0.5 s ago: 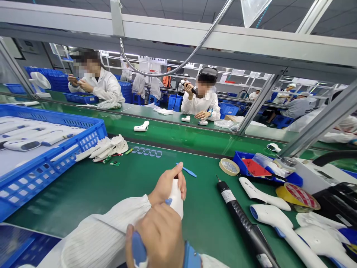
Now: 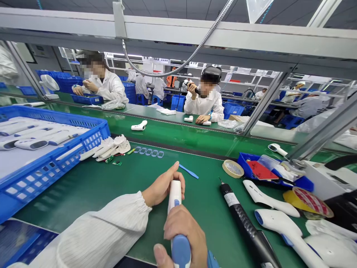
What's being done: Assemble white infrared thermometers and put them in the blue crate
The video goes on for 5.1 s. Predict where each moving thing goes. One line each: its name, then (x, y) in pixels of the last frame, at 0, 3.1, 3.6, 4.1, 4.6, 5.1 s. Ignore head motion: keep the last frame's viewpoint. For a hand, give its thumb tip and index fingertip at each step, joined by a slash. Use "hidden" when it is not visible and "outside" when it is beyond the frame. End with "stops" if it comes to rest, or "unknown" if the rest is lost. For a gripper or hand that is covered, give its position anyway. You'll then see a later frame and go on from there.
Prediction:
white infrared thermometer: (176, 216) hidden hidden (181, 194) stops
black electric screwdriver: (247, 226) hidden hidden outside (303, 208) (299, 204)
left hand: (179, 162)/(182, 186) (241, 171)/(235, 168) (242, 161)/(238, 161) (216, 196)/(218, 193) (200, 207)/(202, 205) (200, 213)/(204, 203)

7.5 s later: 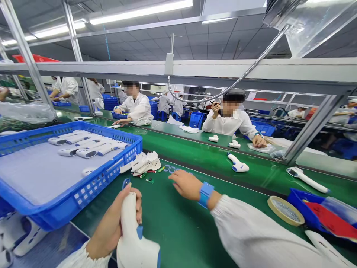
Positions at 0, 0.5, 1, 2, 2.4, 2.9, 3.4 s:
white infrared thermometer: (133, 238) hidden hidden (156, 229) (142, 211) (143, 209) (145, 218)
green and yellow stick tool: (162, 169) (172, 174) (192, 184) hidden hidden hidden hidden
right hand: (175, 183)/(170, 181) (156, 174)/(157, 171) (193, 184)/(192, 177) (169, 180)/(167, 177) (151, 154)/(153, 155) (144, 149)/(144, 152) (154, 166)/(154, 167)

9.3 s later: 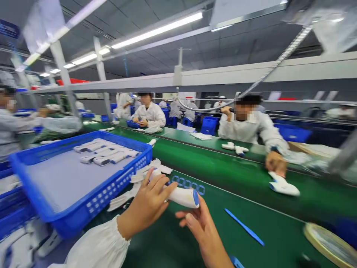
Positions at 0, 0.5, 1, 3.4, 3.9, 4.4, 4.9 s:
white infrared thermometer: (176, 194) (238, 242) (226, 247) hidden outside outside outside
left hand: (167, 197)/(178, 184) (233, 222)/(221, 194) (229, 224)/(219, 206) unknown
right hand: (188, 211)/(189, 189) (268, 262)/(261, 245) outside/(251, 263) unknown

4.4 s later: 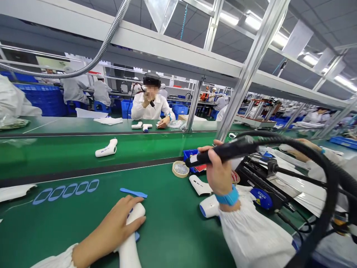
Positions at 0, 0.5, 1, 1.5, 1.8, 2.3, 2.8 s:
white infrared thermometer: (130, 240) (131, 232) (130, 235) (127, 266) stops
black electric screwdriver: (222, 153) (192, 150) (197, 148) (202, 166) (197, 183) (198, 192) (192, 229)
left hand: (141, 215)/(145, 200) (140, 214)/(144, 201) (140, 215)/(144, 202) (143, 209)/(147, 203) (145, 215)/(147, 218) (143, 226)/(151, 223) outside/(145, 239)
right hand: (210, 150)/(214, 143) (183, 144)/(188, 148) (186, 143)/(190, 146) (194, 158)/(194, 162) (185, 177)/(184, 176) (184, 189)/(182, 185) (161, 247)/(166, 225)

